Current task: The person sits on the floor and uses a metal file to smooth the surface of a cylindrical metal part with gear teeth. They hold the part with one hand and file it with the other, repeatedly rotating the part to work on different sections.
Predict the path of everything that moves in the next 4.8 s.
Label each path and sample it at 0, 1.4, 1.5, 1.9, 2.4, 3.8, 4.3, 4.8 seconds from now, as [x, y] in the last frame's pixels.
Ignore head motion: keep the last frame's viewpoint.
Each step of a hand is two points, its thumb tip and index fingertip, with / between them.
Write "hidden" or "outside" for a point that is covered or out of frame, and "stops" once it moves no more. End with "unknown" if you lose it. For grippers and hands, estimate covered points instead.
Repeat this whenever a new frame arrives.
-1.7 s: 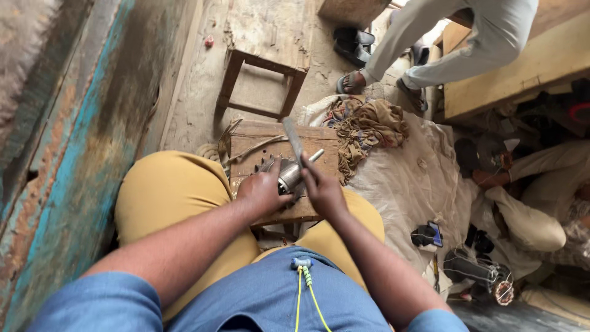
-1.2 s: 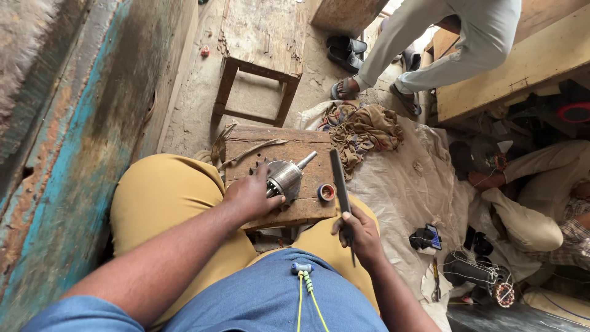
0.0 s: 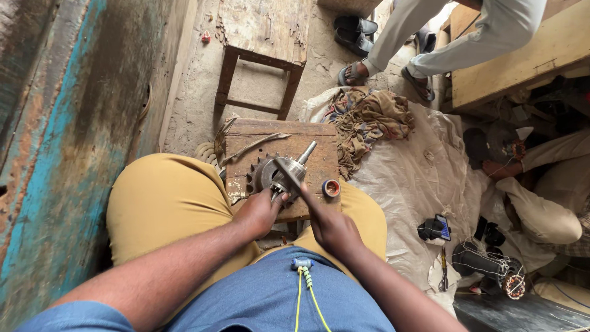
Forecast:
flat metal file: [295, 183] [291, 160] [291, 159] [280, 177] [298, 192] [298, 178] [294, 173] [291, 160]
left hand: [285, 196]/[270, 203] [287, 200]/[270, 201] [287, 200]/[270, 201] [285, 195]/[272, 200] [280, 185]/[279, 210] stops
right hand: [314, 216]/[305, 185] [307, 199]/[301, 169] [307, 196]/[302, 165] [299, 207]/[293, 176] [310, 216]/[308, 188] [309, 204]/[311, 177] [303, 196]/[305, 170] [301, 188]/[304, 164]

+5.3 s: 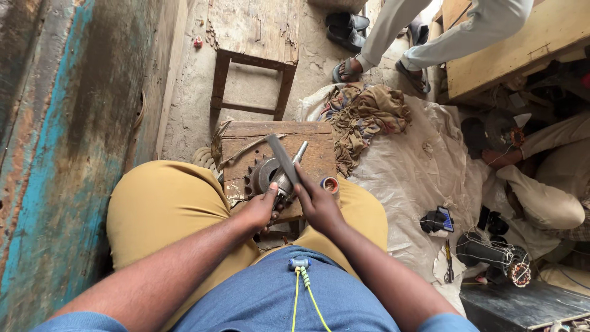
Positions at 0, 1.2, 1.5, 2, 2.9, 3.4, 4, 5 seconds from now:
flat metal file: [286, 163] [288, 175] [287, 152] [288, 153] [287, 154] [279, 175] [294, 166] [290, 174]
right hand: [298, 188]/[299, 163] [297, 201]/[299, 172] [298, 181]/[300, 156] [299, 181]/[301, 155] [299, 181]/[300, 154] [294, 202]/[293, 173] [303, 191]/[302, 167] [300, 197]/[295, 175]

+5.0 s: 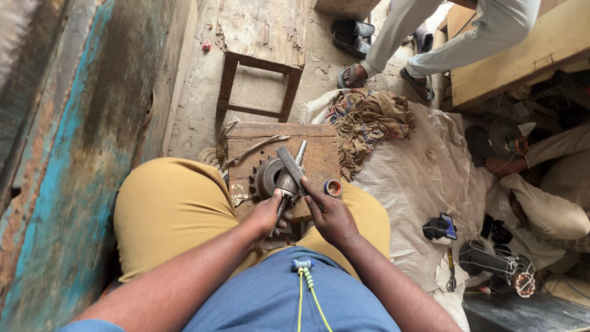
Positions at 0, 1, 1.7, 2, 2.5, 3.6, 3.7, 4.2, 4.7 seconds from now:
flat metal file: [296, 173] [293, 174] [287, 157] [287, 173] [285, 163] [283, 162] [285, 172] [286, 166] [286, 173]
right hand: [305, 196]/[301, 175] [303, 199]/[299, 177] [298, 181]/[293, 161] [301, 200]/[293, 178] [296, 185]/[289, 163] [292, 189]/[288, 166] [297, 202]/[294, 179] [298, 192]/[293, 169] [300, 202]/[293, 177]

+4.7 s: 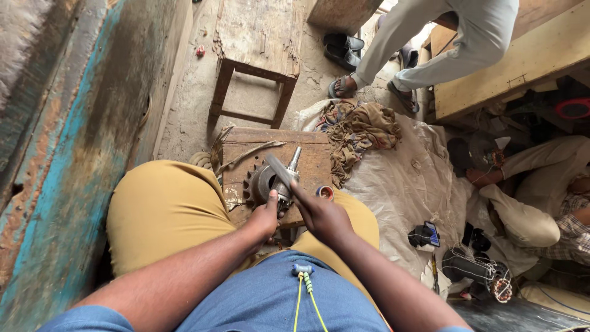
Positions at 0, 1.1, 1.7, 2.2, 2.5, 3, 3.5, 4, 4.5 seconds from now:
flat metal file: [286, 179] [299, 195] [292, 170] [292, 169] [295, 184] [295, 179] [289, 169] [288, 163] [291, 175]
right hand: [299, 207]/[292, 183] [312, 227]/[306, 202] [304, 201]/[300, 176] [304, 201]/[300, 174] [308, 217]/[303, 191] [304, 209]/[301, 183] [301, 200]/[297, 174] [301, 197]/[295, 172] [302, 203]/[298, 178]

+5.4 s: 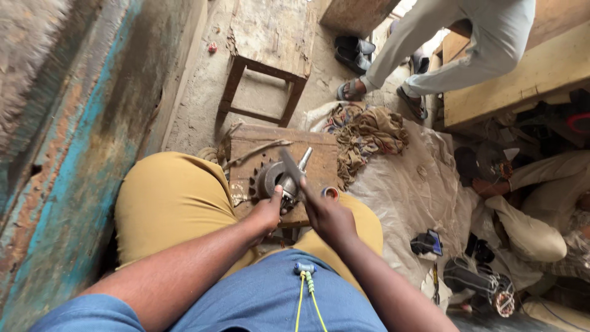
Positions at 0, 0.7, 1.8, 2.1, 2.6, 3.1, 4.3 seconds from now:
flat metal file: [296, 173] [301, 191] [300, 191] [299, 193] [300, 193] [291, 171] [310, 197]
left hand: [279, 186]/[284, 214] [279, 187]/[285, 214] [279, 190]/[286, 207] [289, 196]/[281, 204] [293, 202]/[280, 208] stops
right hand: [306, 204]/[303, 179] [308, 217]/[306, 193] [319, 223]/[314, 194] [320, 225]/[314, 198] [320, 226]/[312, 193] [314, 208]/[304, 175] [325, 230]/[321, 198]

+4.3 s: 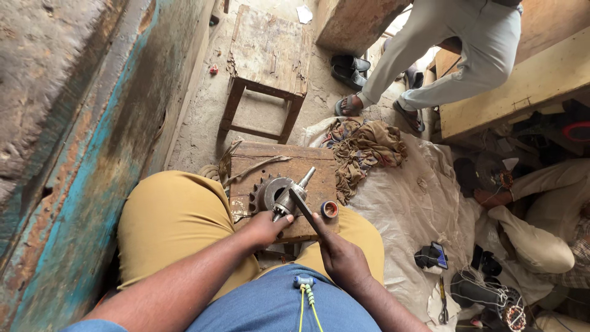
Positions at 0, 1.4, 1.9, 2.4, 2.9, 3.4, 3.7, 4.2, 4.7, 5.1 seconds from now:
flat metal file: [307, 212] [297, 198] [291, 194] [291, 194] [293, 202] [297, 203] [292, 180] [295, 179] [298, 175] [293, 195]
left hand: [292, 218]/[281, 228] [281, 208]/[284, 225] [279, 205]/[284, 222] stops
right hand: [322, 245]/[317, 213] [311, 228]/[307, 197] [308, 225]/[299, 193] [308, 226]/[300, 195] [309, 230]/[301, 201] [311, 234]/[305, 204] [306, 208]/[301, 179] [306, 208]/[302, 181] [309, 205]/[305, 176] [306, 223]/[303, 193]

